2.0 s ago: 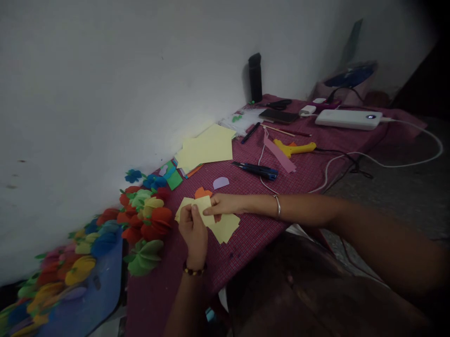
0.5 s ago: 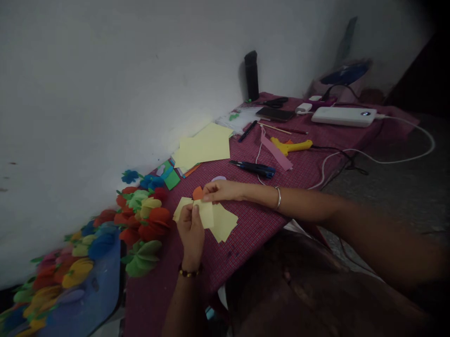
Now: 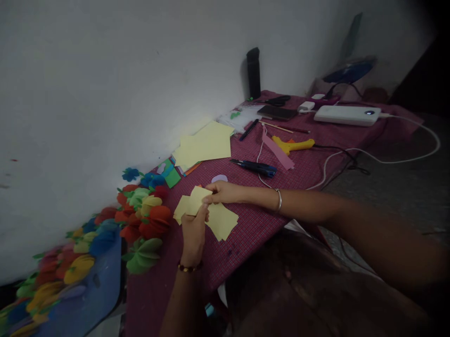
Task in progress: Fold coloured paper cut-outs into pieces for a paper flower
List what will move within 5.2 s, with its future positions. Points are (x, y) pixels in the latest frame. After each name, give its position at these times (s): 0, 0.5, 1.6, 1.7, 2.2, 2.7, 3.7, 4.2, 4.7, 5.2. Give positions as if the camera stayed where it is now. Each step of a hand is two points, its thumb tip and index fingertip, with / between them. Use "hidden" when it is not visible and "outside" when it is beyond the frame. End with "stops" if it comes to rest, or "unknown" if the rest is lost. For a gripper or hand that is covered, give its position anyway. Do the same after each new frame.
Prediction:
pale yellow paper square: (199, 199) (197, 196) (185, 204) stops
pale yellow paper square: (222, 220) (222, 220) (226, 219) (224, 219) (216, 213) (208, 199) (199, 201) (198, 202) (197, 200) (206, 199)
left hand: (208, 203)/(208, 214) (193, 203)/(196, 220) (220, 227)/(215, 218) (214, 223)/(212, 222) (202, 216)/(203, 220) (198, 213)/(199, 197) (194, 207)/(193, 211) (194, 207)/(192, 213) (193, 207)/(191, 211) (199, 208)/(196, 211)
right hand: (203, 203)/(208, 202) (204, 192)/(212, 197) (218, 203)/(216, 207) (218, 202)/(216, 207) (208, 188)/(216, 194) (208, 197)/(203, 196) (205, 193)/(200, 195) (203, 194)/(200, 195) (202, 188)/(206, 186) (205, 190)/(208, 188)

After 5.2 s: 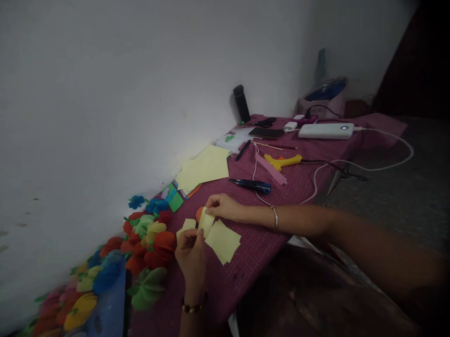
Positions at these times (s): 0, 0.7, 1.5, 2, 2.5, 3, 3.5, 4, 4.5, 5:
pale yellow paper square: (206, 222) (209, 221) (208, 220) (211, 226) (209, 236) (202, 238) (211, 231) (197, 227) (199, 224) (211, 227)
left hand: (201, 231)/(199, 235) (204, 230)/(202, 235) (204, 230)/(198, 233) (211, 230)/(210, 226) (208, 229)/(211, 233) (202, 230)/(202, 241) (208, 230)/(210, 241) (195, 228)/(196, 245) (212, 227)/(211, 230) (225, 233)/(222, 241)
right hand: (206, 212)/(209, 210) (206, 211)/(209, 211) (206, 211)/(209, 209) (209, 218)/(207, 209) (205, 230)/(208, 227) (208, 236)/(211, 235) (203, 230)/(210, 233) (202, 223)/(216, 230) (204, 228)/(214, 224) (206, 196)/(210, 198)

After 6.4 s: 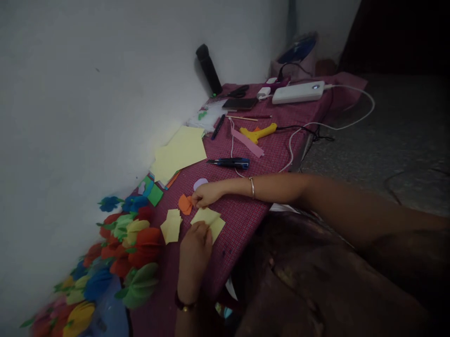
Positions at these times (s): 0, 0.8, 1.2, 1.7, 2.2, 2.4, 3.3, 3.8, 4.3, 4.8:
pale yellow paper square: (207, 220) (188, 211) (185, 214) (185, 212) (183, 211) (184, 211) (188, 217) (196, 222) (190, 222) (190, 219)
left hand: (209, 231)/(213, 229) (183, 222)/(185, 222) (179, 222)/(174, 223) (178, 222)/(178, 224) (176, 222)/(175, 225) (178, 223)/(176, 225) (186, 225)/(180, 220) (189, 217)/(193, 226) (184, 219)/(189, 230) (178, 219)/(185, 230)
right hand: (201, 207)/(201, 210) (186, 207)/(187, 209) (187, 211)/(184, 213) (185, 204)/(177, 201) (184, 200)/(187, 200) (185, 200)/(188, 199) (187, 207)/(183, 200) (185, 214)/(183, 207) (187, 223)/(194, 219) (181, 224)/(191, 227)

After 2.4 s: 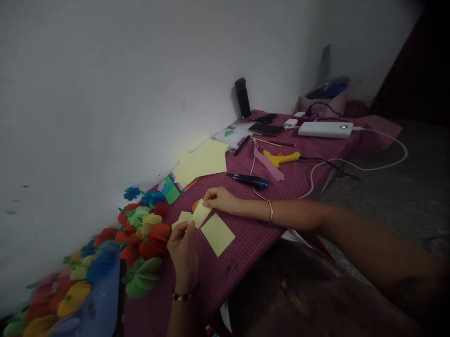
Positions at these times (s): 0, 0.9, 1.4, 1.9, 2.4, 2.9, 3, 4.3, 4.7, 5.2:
pale yellow paper square: (201, 213) (202, 220) (208, 228) (203, 226) (203, 223) (190, 222) (192, 222) (178, 227) stops
pale yellow paper square: (218, 234) (218, 234) (218, 234) (218, 234) (218, 234) (218, 234) (218, 234) (218, 234) (219, 232) (201, 215)
left hand: (193, 224)/(190, 225) (199, 227)/(195, 221) (204, 221)/(205, 230) (199, 221)/(201, 233) (194, 220)/(197, 232) unknown
right hand: (204, 204)/(206, 203) (204, 211)/(202, 203) (201, 217)/(200, 210) (200, 226)/(207, 224) (196, 225)/(203, 231) (200, 231)/(209, 230) (197, 219)/(204, 221) (203, 200)/(208, 206) (205, 204)/(209, 209) (202, 198)/(208, 212)

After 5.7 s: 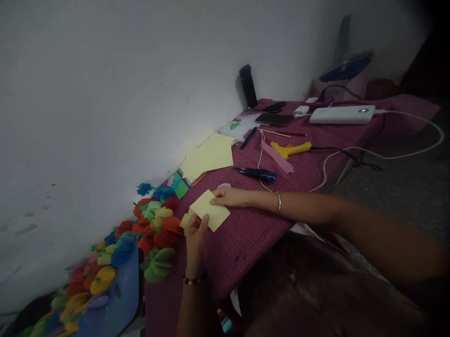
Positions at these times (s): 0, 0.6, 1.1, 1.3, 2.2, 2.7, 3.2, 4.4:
pale yellow paper square: (210, 210) (197, 209) (198, 212) (199, 212) (201, 213) (199, 212) (203, 210) (209, 226)
left hand: (207, 215)/(206, 210) (196, 213)/(197, 206) (200, 213)/(198, 204) (197, 213)/(197, 204) (203, 213)/(201, 207) (198, 212)/(199, 209) (198, 211)/(202, 210) (211, 216)/(210, 227)
right hand: (210, 203)/(209, 206) (209, 212)/(210, 213) (209, 209)/(213, 210) (210, 206)/(213, 207) (211, 206)/(211, 208) (209, 202)/(213, 204) (211, 200)/(214, 201) (207, 216)/(216, 217)

